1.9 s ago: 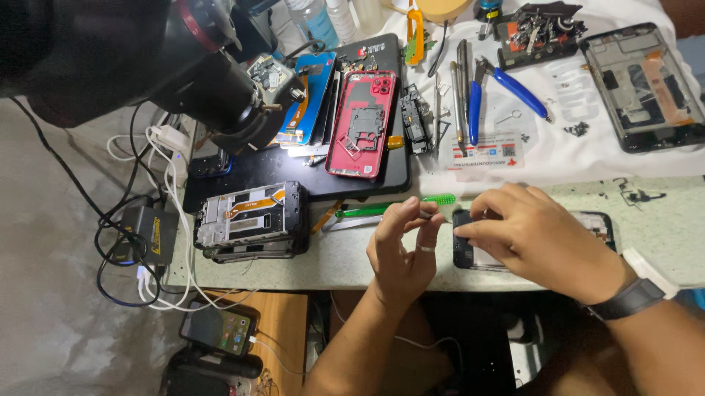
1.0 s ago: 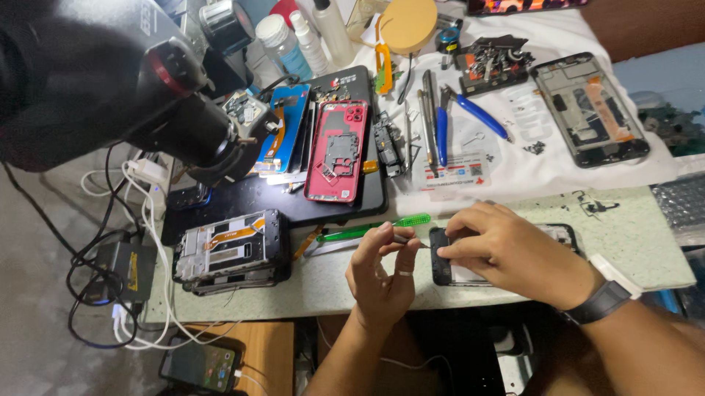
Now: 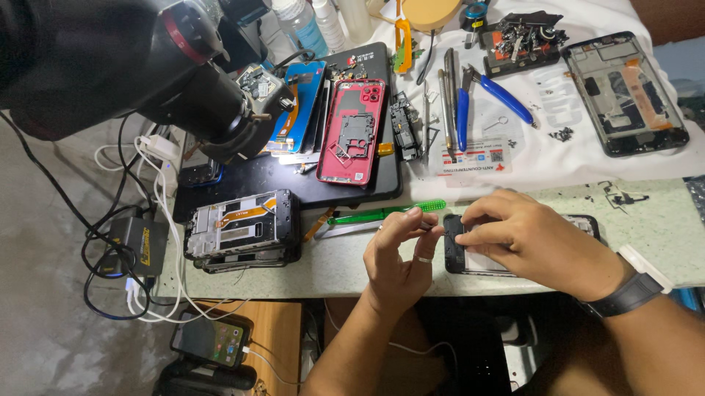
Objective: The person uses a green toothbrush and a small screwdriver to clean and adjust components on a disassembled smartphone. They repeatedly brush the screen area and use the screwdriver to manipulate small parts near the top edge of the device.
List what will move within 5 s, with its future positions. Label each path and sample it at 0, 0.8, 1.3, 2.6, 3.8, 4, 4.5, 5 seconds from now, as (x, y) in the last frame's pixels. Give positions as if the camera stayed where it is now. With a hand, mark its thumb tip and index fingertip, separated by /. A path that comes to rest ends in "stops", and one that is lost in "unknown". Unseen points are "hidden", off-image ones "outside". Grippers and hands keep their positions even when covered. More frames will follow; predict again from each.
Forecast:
left hand: (440, 229)/(415, 210) (449, 228)/(425, 206) (446, 224)/(429, 201) (460, 225)/(458, 202) (470, 228)/(462, 205) (469, 228)/(463, 208) (472, 233)/(468, 217) (467, 228)/(461, 213)
right hand: (475, 255)/(460, 241) (475, 255)/(461, 240) (474, 254)/(461, 238) (455, 244)/(457, 231) stops

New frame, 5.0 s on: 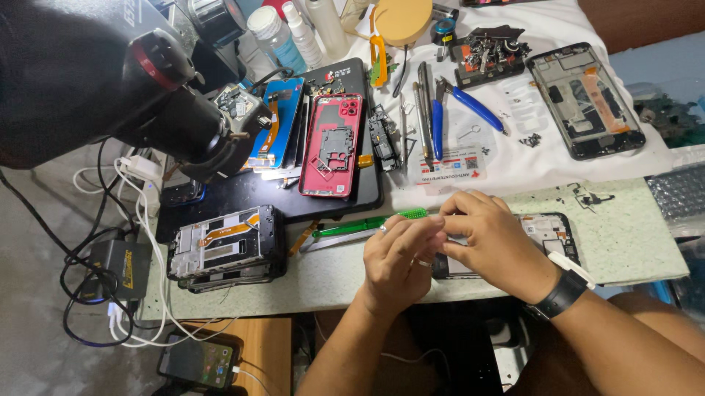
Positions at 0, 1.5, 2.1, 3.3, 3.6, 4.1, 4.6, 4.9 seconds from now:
left hand: (443, 234)/(435, 219) (437, 238)/(438, 225) (442, 241)/(437, 226) (402, 238)/(356, 228) (404, 238)/(359, 228) stops
right hand: (438, 248)/(438, 232) (438, 248)/(438, 231) (440, 247)/(440, 231) (493, 150)/(494, 140) (493, 148)/(493, 142) (490, 150)/(495, 148) (488, 150)/(498, 149) (489, 151)/(501, 149)

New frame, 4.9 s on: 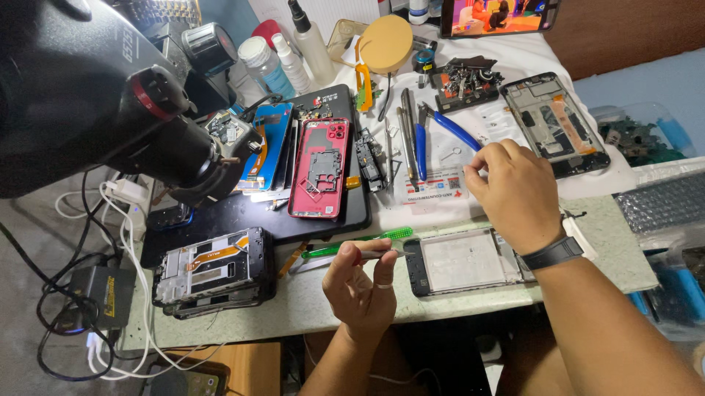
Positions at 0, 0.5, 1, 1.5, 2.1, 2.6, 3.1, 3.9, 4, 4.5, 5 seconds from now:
small screwdriver with red cap: (372, 255) (373, 255) (373, 253) (370, 249) (373, 247) (373, 247) (373, 247) (375, 249) (374, 249) (363, 247) (361, 245)
left hand: (394, 255)/(351, 247) (394, 256)/(351, 248) (393, 254)/(353, 247) (390, 250)/(350, 242) (392, 249)/(353, 239) (391, 249)/(352, 240) (392, 249)/(353, 240) (392, 251)/(351, 240) (393, 250)/(352, 240) (377, 251)/(326, 245) (372, 249)/(322, 245)
right hand: (468, 169)/(479, 167) (473, 168)/(479, 164) (476, 168)/(478, 162) (476, 169)/(479, 163) (475, 172)/(481, 166) (461, 188)/(461, 180) (427, 223)/(426, 206) (423, 229)/(420, 210) (422, 229)/(419, 210) (414, 236)/(412, 204) (413, 239)/(411, 208)

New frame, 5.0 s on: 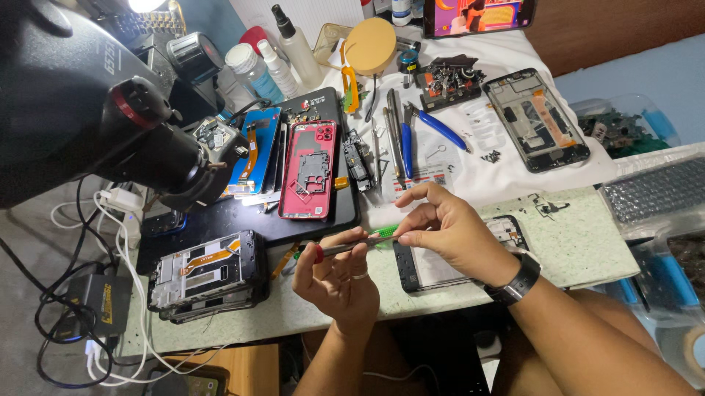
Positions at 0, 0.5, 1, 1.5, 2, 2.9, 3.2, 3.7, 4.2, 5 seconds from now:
left hand: (361, 250)/(311, 247) (360, 251)/(308, 248) (358, 252)/(305, 250) (355, 243)/(295, 239) (360, 241)/(300, 235) (362, 241)/(302, 235) (363, 240)/(303, 234) (366, 239)/(305, 232) (363, 238)/(303, 229) (366, 237)/(309, 228)

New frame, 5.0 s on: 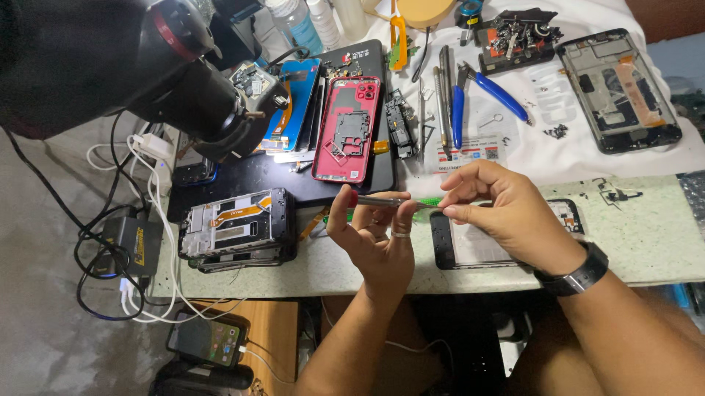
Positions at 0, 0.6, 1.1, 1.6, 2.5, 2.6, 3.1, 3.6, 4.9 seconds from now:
small screwdriver with red cap: (387, 202) (412, 208) (417, 210) (422, 209) (427, 201) hidden hidden hidden hidden
left hand: (411, 206)/(352, 190) (426, 209)/(393, 189) (429, 209)/(405, 191) (432, 210)/(416, 190) (442, 211)/(431, 191) (443, 212)/(430, 189) (445, 206)/(442, 174) (442, 208)/(440, 181) (439, 204)/(436, 179)
right hand: (449, 212)/(447, 190) (455, 224)/(437, 199) (457, 225)/(433, 200) (459, 225)/(435, 196) (453, 227)/(440, 195) (451, 227)/(439, 193) (450, 227)/(442, 182) (447, 225)/(441, 180) (442, 223)/(438, 184)

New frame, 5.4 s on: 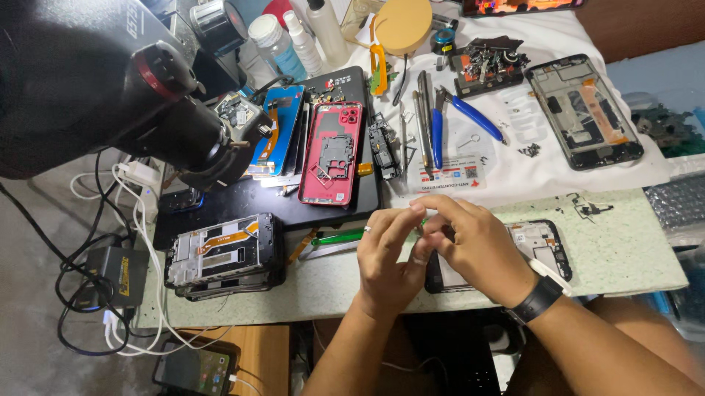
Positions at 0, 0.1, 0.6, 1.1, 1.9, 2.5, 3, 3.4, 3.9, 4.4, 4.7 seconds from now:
left hand: (426, 227)/(415, 204) (425, 224)/(418, 204) (425, 225)/(418, 205) (408, 229)/(393, 214) (399, 232)/(357, 219) (401, 231)/(363, 217) (402, 231)/(365, 216) (399, 232)/(357, 218) (382, 226)/(332, 215) (388, 230)/(336, 218) (389, 231)/(337, 220)
right hand: (426, 240)/(420, 203) (429, 240)/(420, 203) (427, 241)/(419, 204) (424, 241)/(418, 207) (485, 155)/(475, 137) (482, 160)/(471, 132) (489, 155)/(491, 121) (498, 150)/(507, 117) (447, 212)/(440, 177) (443, 213)/(434, 179) (442, 214)/(433, 182)

